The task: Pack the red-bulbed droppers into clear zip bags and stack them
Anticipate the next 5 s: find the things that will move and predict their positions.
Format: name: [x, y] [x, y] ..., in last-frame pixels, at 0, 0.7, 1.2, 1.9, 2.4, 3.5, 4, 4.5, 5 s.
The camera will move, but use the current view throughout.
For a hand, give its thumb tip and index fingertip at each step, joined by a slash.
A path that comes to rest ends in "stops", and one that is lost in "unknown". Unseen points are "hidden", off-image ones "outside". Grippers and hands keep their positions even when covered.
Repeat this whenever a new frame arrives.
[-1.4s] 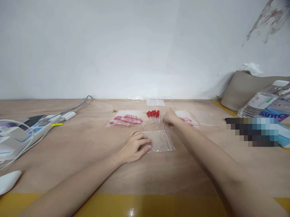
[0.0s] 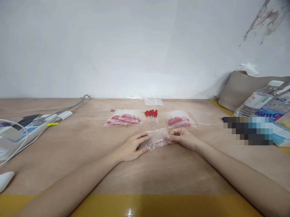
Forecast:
red-bulbed dropper: [157, 117] [157, 117] [157, 117] [165, 115] [173, 130] [156, 143] hidden hidden hidden
left hand: [149, 148]/[153, 136] [149, 150]/[152, 137] [149, 150]/[151, 140] [147, 148]/[154, 145] [148, 148]/[154, 144] [148, 149]/[153, 140] stops
right hand: [168, 138]/[170, 140] [167, 137]/[169, 140] [164, 125]/[168, 127] [163, 116]/[166, 107] [173, 126]/[179, 122] [167, 135]/[165, 137] [153, 116]/[156, 118] unknown

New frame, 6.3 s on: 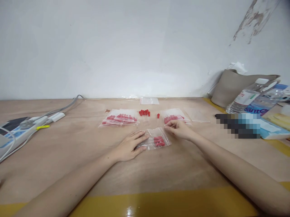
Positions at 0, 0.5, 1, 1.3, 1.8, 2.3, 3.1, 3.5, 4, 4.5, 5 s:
red-bulbed dropper: [158, 119] [158, 120] [177, 122] [181, 121] [172, 130] [162, 135] hidden hidden hidden hidden hidden
left hand: [146, 148]/[149, 137] [145, 147]/[143, 145] [145, 147]/[149, 139] [146, 147]/[149, 138] [145, 147]/[149, 137] [146, 147]/[149, 135] [145, 147]/[149, 135] [146, 147]/[149, 135] [145, 147]/[149, 135] [145, 147]/[151, 138] [144, 147]/[150, 138]
right hand: [165, 128]/[165, 130] [157, 120]/[156, 118] [175, 120]/[181, 115] [179, 120]/[185, 116] [173, 126]/[176, 124] [163, 135]/[162, 133] [161, 141]/[162, 136] [160, 138]/[160, 136] [160, 136]/[162, 139] [159, 139]/[163, 141] [159, 139]/[159, 141]

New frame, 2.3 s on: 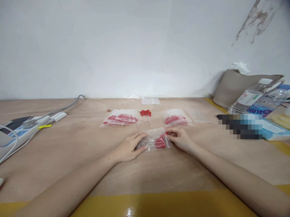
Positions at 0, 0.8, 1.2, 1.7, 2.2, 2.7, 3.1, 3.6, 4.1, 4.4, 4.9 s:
red-bulbed dropper: [150, 118] [150, 118] [150, 118] [150, 118] [150, 118] [150, 118] [150, 118] [150, 117] [154, 116] [177, 120] [169, 131]
right hand: [164, 136]/[163, 133] [162, 142]/[163, 136] [161, 138]/[161, 137] [161, 136]/[163, 140] [160, 140]/[164, 142] [160, 140]/[160, 142] [163, 137]/[164, 141] [149, 114]/[150, 115] [157, 106]/[157, 105] [179, 113]/[182, 111] [173, 125]/[177, 124]

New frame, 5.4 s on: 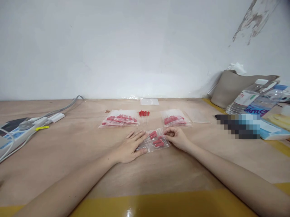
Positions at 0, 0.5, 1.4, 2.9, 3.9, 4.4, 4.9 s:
clear zip bag: [155, 140] [155, 140] [155, 136] [161, 117] stops
clear zip bag: hidden hidden hidden [194, 112] [147, 140] [148, 139] [151, 139]
red-bulbed dropper: [148, 117] [148, 117] [148, 117] [148, 117] [148, 117] [159, 112] [170, 124]
left hand: [147, 150]/[149, 134] [147, 152]/[150, 134] [146, 156]/[145, 129] [147, 155]/[145, 130] [139, 145]/[147, 140] [140, 149]/[149, 143] [141, 149]/[151, 142]
right hand: [162, 136]/[165, 135] [160, 135]/[160, 137] [164, 135]/[167, 134] [191, 111]/[193, 113] [147, 116]/[148, 117] [158, 110]/[160, 106] [168, 121]/[174, 118]

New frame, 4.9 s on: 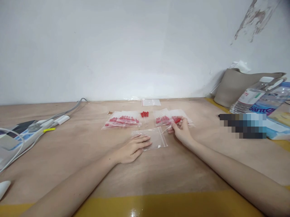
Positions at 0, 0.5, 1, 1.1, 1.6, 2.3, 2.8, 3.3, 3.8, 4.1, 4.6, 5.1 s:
red-bulbed dropper: [172, 125] [163, 134] [161, 136] [162, 136] [160, 142] [156, 146] stops
red-bulbed dropper: [148, 118] [148, 118] [148, 118] [148, 118] [148, 118] [148, 118] [148, 118] [152, 113] [179, 126] [165, 134] [159, 140] [155, 143]
left hand: [143, 149]/[153, 143] [143, 149]/[148, 131] [143, 149]/[149, 133] [144, 149]/[149, 133] [146, 151]/[151, 143] [146, 150]/[149, 147] [145, 150]/[151, 147] [145, 150]/[152, 146] [146, 150]/[152, 144] [146, 151]/[151, 138] [146, 150]/[151, 137] [145, 151]/[151, 142]
right hand: [170, 122]/[176, 118] [167, 132]/[168, 130] [166, 135]/[167, 134] [166, 135]/[168, 134] [167, 137]/[166, 139] [169, 139]/[166, 135] [148, 118]/[150, 118] [150, 115]/[152, 110] [177, 121]/[184, 118] [171, 129]/[173, 129] [164, 142]/[164, 137] [170, 137]/[166, 135]

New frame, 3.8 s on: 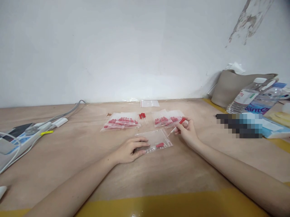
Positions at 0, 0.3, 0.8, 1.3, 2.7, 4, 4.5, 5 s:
red-bulbed dropper: [177, 126] [164, 134] [158, 141] [154, 144] hidden hidden hidden hidden
red-bulbed dropper: [145, 119] [145, 119] [145, 119] [145, 119] [148, 118] [157, 140] hidden hidden
red-bulbed dropper: [143, 119] [143, 119] [143, 119] [143, 119] [143, 119] [143, 119] [143, 119] [152, 119]
left hand: [145, 152]/[151, 145] [145, 152]/[150, 139] [145, 151]/[150, 138] [145, 152]/[151, 143] [145, 152]/[152, 145] [146, 152]/[150, 138] [145, 152]/[151, 143] [145, 153]/[150, 143]
right hand: [175, 122]/[182, 118] [170, 130]/[172, 130] [164, 142]/[163, 138] [169, 137]/[165, 135] [145, 117]/[146, 116] [162, 136]/[162, 139] [159, 120]/[158, 120] [151, 114]/[152, 114]

